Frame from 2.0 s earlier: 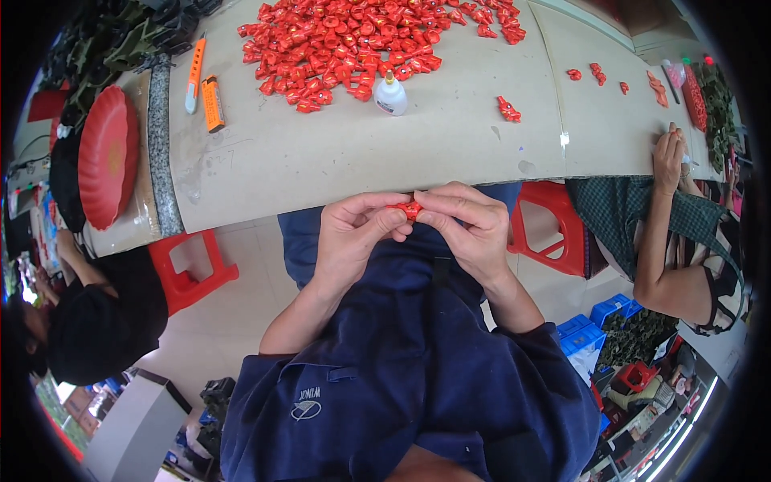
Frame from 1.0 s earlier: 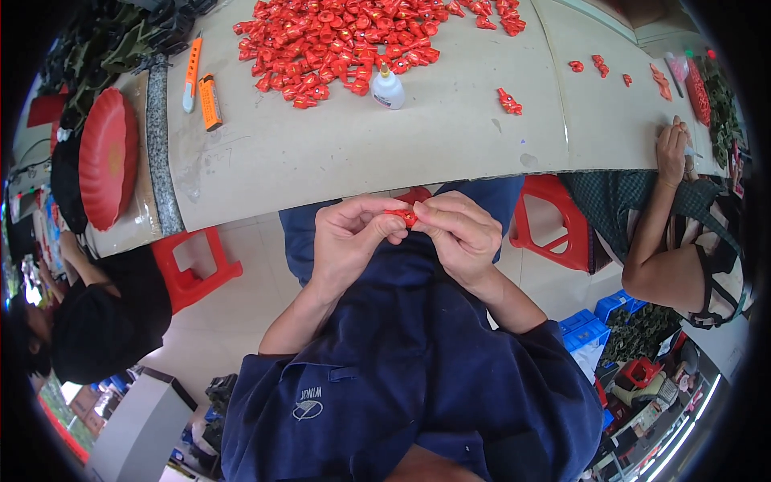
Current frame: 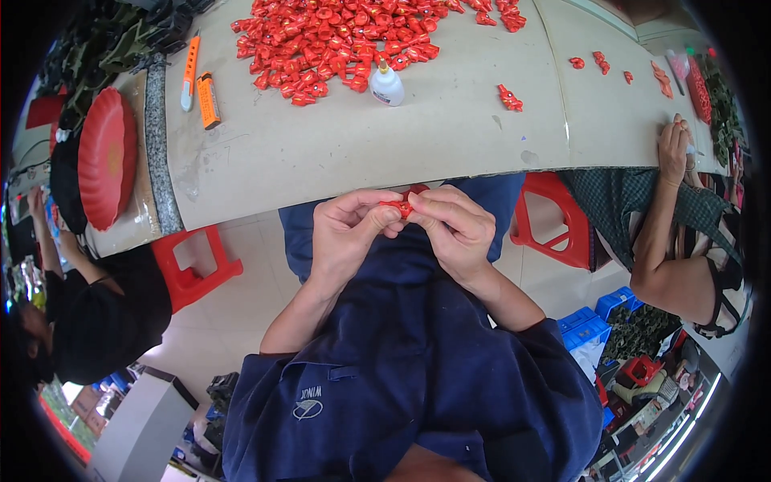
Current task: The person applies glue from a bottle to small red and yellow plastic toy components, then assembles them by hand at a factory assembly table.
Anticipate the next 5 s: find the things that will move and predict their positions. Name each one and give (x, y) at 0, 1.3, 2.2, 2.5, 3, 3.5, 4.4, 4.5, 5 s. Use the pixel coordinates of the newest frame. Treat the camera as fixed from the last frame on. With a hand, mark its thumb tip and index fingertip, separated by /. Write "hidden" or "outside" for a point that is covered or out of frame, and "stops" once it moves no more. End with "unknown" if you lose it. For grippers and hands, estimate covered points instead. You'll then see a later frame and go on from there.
white glue bottle with yellow nozzle: (387, 84) (387, 84) (387, 84) (387, 84) (387, 84) (535, 135) (535, 152) (530, 155) (468, 123)
red two-part toy assembly: (399, 208) (405, 211) (410, 205) (402, 201) (379, 194) (437, 146) (474, 99) (464, 101) hidden
left hand: (392, 210)/(397, 194) (397, 213)/(405, 196) (398, 218)/(401, 201) (389, 214)/(391, 201) (374, 205)/(354, 174) (422, 160)/(430, 156) (459, 103)/(453, 86) (436, 81)/(426, 61) (379, 72)/(387, 65)
right hand: (413, 210)/(415, 198) (418, 216)/(422, 200) (420, 222)/(425, 201) (444, 169)/(456, 134) (381, 123)/(403, 73) (517, 142)/(537, 126) (519, 162)/(535, 141) (516, 164)/(531, 142) (457, 139)/(459, 113)

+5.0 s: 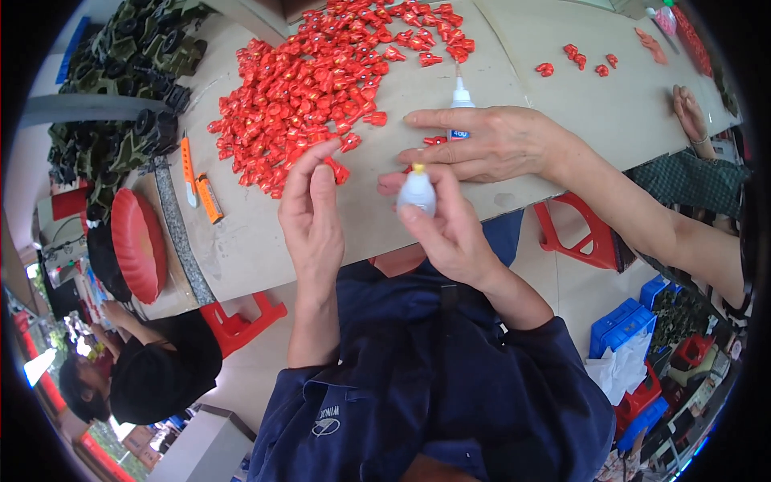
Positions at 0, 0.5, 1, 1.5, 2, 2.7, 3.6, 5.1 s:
white glue bottle with yellow nozzle: (417, 193) (414, 233) (410, 270) (405, 269) (408, 276) (410, 268) (404, 272) (384, 178)
red cone-shaped toy part: (337, 171) (350, 238) (346, 243) (350, 243) (348, 242) (348, 242) (345, 240) (342, 244)
left hand: (324, 166)/(333, 153) (332, 239)/(347, 220) (326, 243)/(350, 228) (329, 241)/(356, 226) (327, 241)/(353, 223) (331, 246)/(345, 226) (326, 237)/(348, 226) (326, 247)/(337, 228)
right hand: (410, 210)/(413, 179) (410, 245)/(414, 207) (401, 281)/(409, 242) (397, 278)/(403, 242) (398, 284)/(405, 249) (399, 276)/(411, 240) (396, 279)/(405, 243) (385, 190)/(382, 159)

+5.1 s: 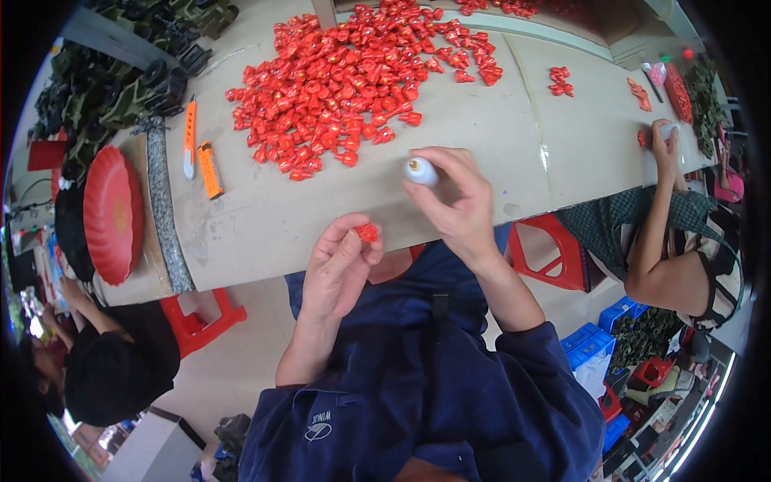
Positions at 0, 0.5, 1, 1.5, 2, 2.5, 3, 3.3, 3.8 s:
white glue bottle with yellow nozzle: (422, 172) (381, 154) stops
red cone-shaped toy part: (367, 233) (370, 232) (379, 236) (395, 239) (391, 241) (405, 244) stops
small rounded red toy part: hidden hidden (490, 10) (466, 139) (468, 146) (427, 243) stops
left hand: (349, 234)/(363, 216) (352, 232)/(368, 217) (361, 235)/(376, 222) (378, 236)/(397, 225) (375, 240)/(391, 224) (390, 244)/(399, 231) (396, 246)/(403, 233) stops
right hand: (414, 186)/(419, 155) (466, 100)/(471, 79) (491, 17)/(494, 9) (472, 152)/(475, 131) (473, 152)/(466, 141) (437, 244)/(427, 230) (431, 246)/(423, 232) (428, 249)/(421, 230) (428, 252)/(421, 232)

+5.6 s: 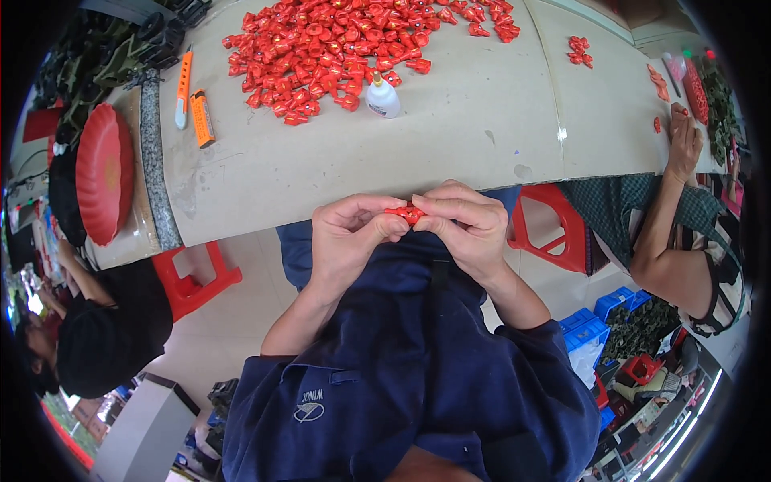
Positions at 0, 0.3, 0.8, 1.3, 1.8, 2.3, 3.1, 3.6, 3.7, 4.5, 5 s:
red cone-shaped toy part: (399, 213) (398, 214) (396, 211) (395, 210) (395, 202) (393, 197) (394, 199) (396, 203) (397, 207) (403, 220) (396, 220)
left hand: (399, 218)/(399, 203) (398, 217)/(399, 203) (396, 216)/(396, 200) (395, 216)/(395, 199) (390, 206)/(396, 184) (387, 203)/(393, 177) (392, 208)/(396, 185) (392, 208)/(397, 190) (393, 209)/(400, 194) (397, 217)/(407, 209) (394, 221)/(401, 209)

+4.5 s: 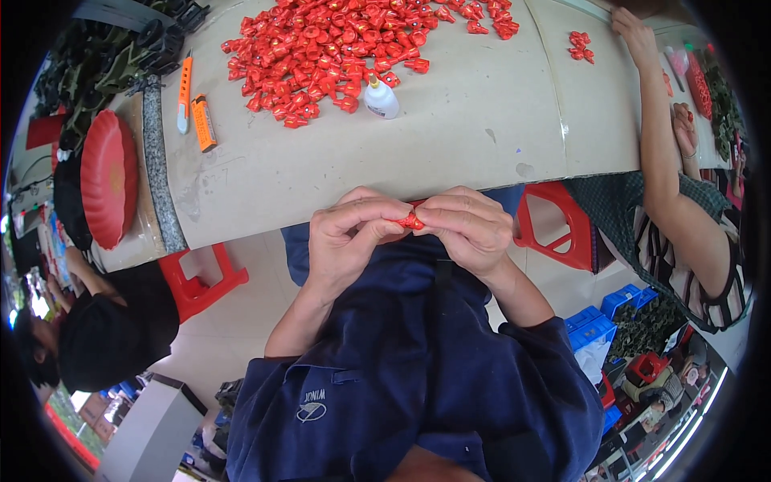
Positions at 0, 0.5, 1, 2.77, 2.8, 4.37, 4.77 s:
red cone-shaped toy part: (404, 222) (397, 222) (385, 235) (382, 241) (379, 241) (376, 233) (394, 214)
small rounded red toy part: (416, 222) (413, 222) (402, 235) (389, 259) (385, 259) (372, 247) (390, 230)
left hand: (398, 219)/(407, 211) (395, 222)/(402, 211) (384, 238)/(389, 224) (388, 256)/(375, 213) (387, 258)/(376, 214) (363, 257)/(377, 207) (383, 238)/(392, 194)
right hand: (427, 223)/(423, 213) (419, 225)/(418, 214) (405, 242)/(403, 229) (403, 258)/(402, 250) (402, 261)/(403, 252) (650, 59)/(642, 58) (661, 43)/(656, 50)

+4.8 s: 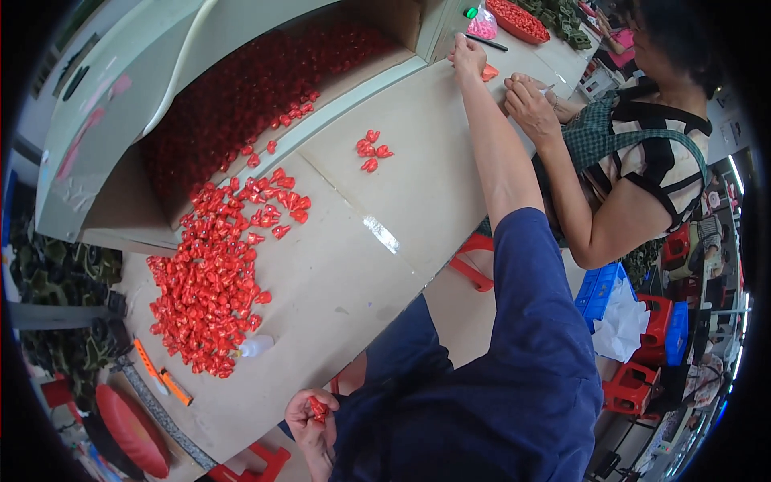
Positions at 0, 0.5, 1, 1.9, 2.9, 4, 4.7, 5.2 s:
red cone-shaped toy part: (316, 405) (312, 409) (315, 426) (320, 424) (329, 425) (332, 424) (327, 421) (316, 415)
small rounded red toy part: (319, 416) (316, 419) (321, 434) (329, 421) (335, 423) (338, 422) (335, 419) (324, 412)
left hand: (314, 427)/(310, 390) (311, 426)/(304, 390) (323, 440)/(308, 416) (331, 427)/(315, 421) (337, 427)/(324, 422) (338, 426)/(327, 421) (336, 423)/(325, 418) (319, 419)/(310, 412)
right hand: (456, 34)/(459, 42) (440, 58)/(446, 52) (342, 403)/(330, 396) (337, 421)/(328, 417) (341, 423)/(333, 420) (343, 423)/(335, 418) (341, 419)/(334, 416) (332, 416)/(323, 408)

